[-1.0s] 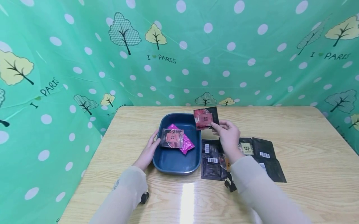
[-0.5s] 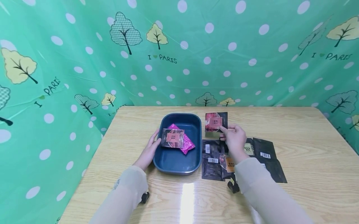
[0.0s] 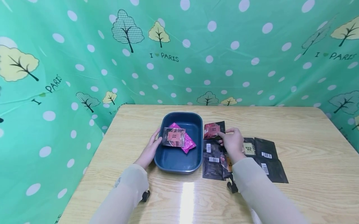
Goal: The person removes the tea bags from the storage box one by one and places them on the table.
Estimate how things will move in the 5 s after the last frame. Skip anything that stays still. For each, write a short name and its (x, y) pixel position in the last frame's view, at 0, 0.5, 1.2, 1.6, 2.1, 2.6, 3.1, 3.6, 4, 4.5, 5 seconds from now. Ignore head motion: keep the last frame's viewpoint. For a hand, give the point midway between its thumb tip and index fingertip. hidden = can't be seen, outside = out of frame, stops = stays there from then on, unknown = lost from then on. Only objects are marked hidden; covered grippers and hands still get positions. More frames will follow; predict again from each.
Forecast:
right hand: (221, 132) (218, 133) (219, 135) (220, 134) (215, 129) (206, 127) (194, 131) (180, 140) (175, 144) (176, 144) (180, 141)

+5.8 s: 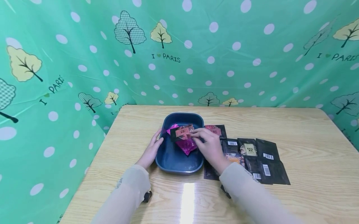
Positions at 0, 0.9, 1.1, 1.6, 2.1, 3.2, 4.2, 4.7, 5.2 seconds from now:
black tea packet with salmon label: (182, 133) (228, 121) (232, 125) (235, 130) (234, 132) (230, 132) (234, 132) stops
bright pink foil tea packet: (183, 142) (183, 142) (183, 142) (183, 142) (183, 142) (183, 142) (183, 142) (179, 137) (179, 136)
right hand: (190, 136) (237, 125) (240, 129) (244, 134) (245, 136) (234, 125) (191, 135) (179, 142) (180, 142)

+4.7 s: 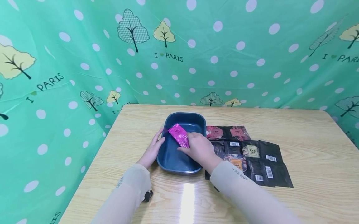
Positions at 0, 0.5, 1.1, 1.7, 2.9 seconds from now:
bright pink foil tea packet: (181, 137) (180, 136) (178, 135) (190, 124) (254, 127)
right hand: (181, 142) (182, 142) (183, 140) (197, 127) (264, 128)

